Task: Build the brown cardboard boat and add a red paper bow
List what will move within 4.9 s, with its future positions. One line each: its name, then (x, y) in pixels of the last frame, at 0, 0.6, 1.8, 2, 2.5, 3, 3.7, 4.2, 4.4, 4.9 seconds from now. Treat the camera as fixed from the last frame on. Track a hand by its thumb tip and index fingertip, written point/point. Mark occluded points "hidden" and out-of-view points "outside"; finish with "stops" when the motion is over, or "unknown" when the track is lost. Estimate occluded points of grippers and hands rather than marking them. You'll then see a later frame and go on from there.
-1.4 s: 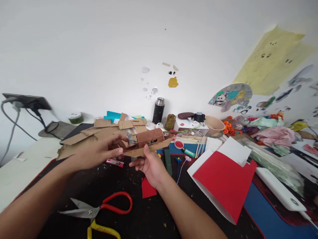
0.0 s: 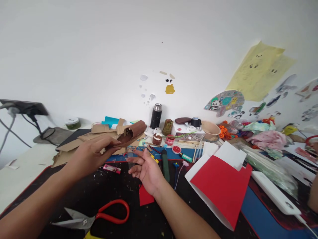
brown cardboard boat: (129, 137) (133, 136) (136, 145) (129, 152) (125, 156) (125, 156) (127, 154) stops
left hand: (118, 144)/(119, 146) (116, 142)/(109, 141) (114, 138)/(113, 137) (117, 142)/(119, 133) (128, 156)/(131, 142) (128, 156)/(130, 140) (115, 146)/(120, 136) (115, 145)/(122, 143) stops
right hand: (144, 145)/(133, 152) (145, 144)/(134, 153) (150, 143)/(140, 153) (141, 150)/(135, 159) (128, 161)/(128, 162) (129, 160)/(127, 163) (142, 149)/(132, 165) (142, 150)/(134, 166) (141, 149)/(140, 174) (141, 149)/(143, 167)

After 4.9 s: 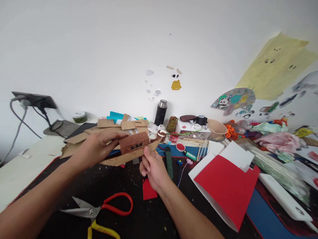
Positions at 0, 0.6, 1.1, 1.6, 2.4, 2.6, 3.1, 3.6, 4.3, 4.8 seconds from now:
brown cardboard boat: (133, 148) (133, 148) (126, 141) (128, 147) stops
small red corrugated paper square: (149, 190) (149, 190) (149, 190) (149, 190) (149, 190) (149, 190) (151, 189) (150, 193) (137, 149) (137, 151)
left hand: (121, 138)/(129, 137) (122, 138)/(128, 138) (115, 134)/(120, 133) (117, 143)/(124, 140) unknown
right hand: (146, 145)/(147, 162) (145, 145)/(147, 165) (151, 141)/(142, 147) (149, 142)/(142, 148) (151, 141)/(144, 148) (153, 140)/(148, 148) (151, 141)/(148, 150) (149, 141)/(147, 151) (149, 142)/(146, 152) (143, 147)/(143, 153)

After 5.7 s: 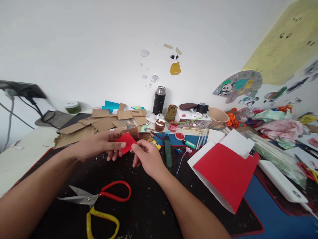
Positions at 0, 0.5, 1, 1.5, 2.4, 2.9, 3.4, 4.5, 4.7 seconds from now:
small red corrugated paper square: (127, 143) (127, 133) (125, 151) (124, 149) stops
left hand: (130, 146)/(127, 147) (130, 136)/(124, 141) (129, 154)/(122, 165) (129, 150)/(125, 161) stops
right hand: (130, 144)/(132, 152) (129, 146)/(129, 153) (130, 142)/(132, 151) (135, 138)/(136, 147) (133, 141)/(134, 149) stops

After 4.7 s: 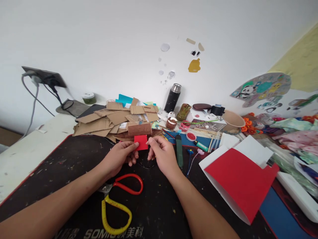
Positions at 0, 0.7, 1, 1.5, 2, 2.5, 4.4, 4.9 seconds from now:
small red corrugated paper square: (141, 142) (143, 148) (141, 144) (138, 143) (120, 131) (116, 129) hidden (121, 139)
scissors with red and yellow handles: (107, 189) (107, 189) (107, 189) (107, 189) (107, 189) (106, 189) (139, 150) (145, 144)
left hand: (145, 144)/(137, 154) (145, 149)/(136, 160) (141, 142)/(133, 153) (141, 146)/(134, 148) (124, 131)/(116, 133) (120, 126)/(111, 128) unknown
right hand: (148, 137)/(147, 146) (147, 136)/(149, 143) (147, 137)/(149, 146) (146, 139)/(146, 148) (128, 155)/(133, 161) (106, 218)/(118, 187) (149, 152)/(127, 156) (157, 142)/(132, 153)

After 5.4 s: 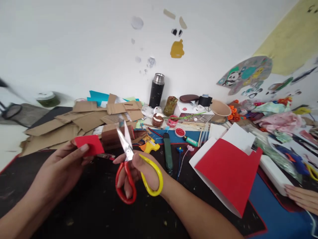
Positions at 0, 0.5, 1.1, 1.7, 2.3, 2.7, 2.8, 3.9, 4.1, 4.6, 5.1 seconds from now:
small red corrugated paper square: (89, 145) (78, 144) (94, 142) (95, 148) (95, 150) (95, 150) (95, 150) (95, 150) (94, 150) (89, 152) (87, 153)
scissors with red and yellow handles: (129, 154) (124, 163) (120, 172) (120, 171) (120, 172) (119, 173) (119, 174) (119, 174) (119, 174) (117, 176) (114, 179)
left hand: (95, 146)/(89, 146) (90, 147)/(90, 148) (107, 145)/(109, 155) (106, 149)/(109, 156) (105, 151)/(108, 158) (105, 152)/(107, 159) (105, 152)/(107, 157) (106, 153)/(106, 158) (104, 153)/(105, 157) (100, 154)/(102, 159) (99, 155)/(101, 159)
right hand: (136, 153)/(114, 163) (117, 165)/(115, 169) (101, 182)/(112, 180) (104, 183)/(114, 181) (103, 185)/(112, 181) (104, 186)/(113, 183) (104, 187)/(113, 183) (103, 187)/(114, 183) (99, 190)/(112, 181) (84, 218)/(110, 183) outside/(109, 189)

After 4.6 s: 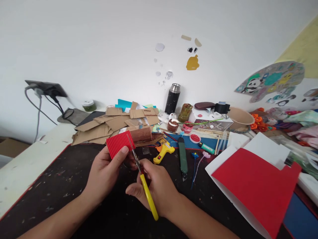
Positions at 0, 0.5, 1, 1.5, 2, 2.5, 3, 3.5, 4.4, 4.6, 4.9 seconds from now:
right hand: (116, 194)/(132, 174) (116, 213)/(131, 178) (113, 207)/(128, 175) (116, 207)/(129, 177) (121, 192)/(132, 177) (119, 191)/(132, 178) (119, 186)/(130, 175) (121, 182)/(131, 176) (122, 181)/(131, 176) stops

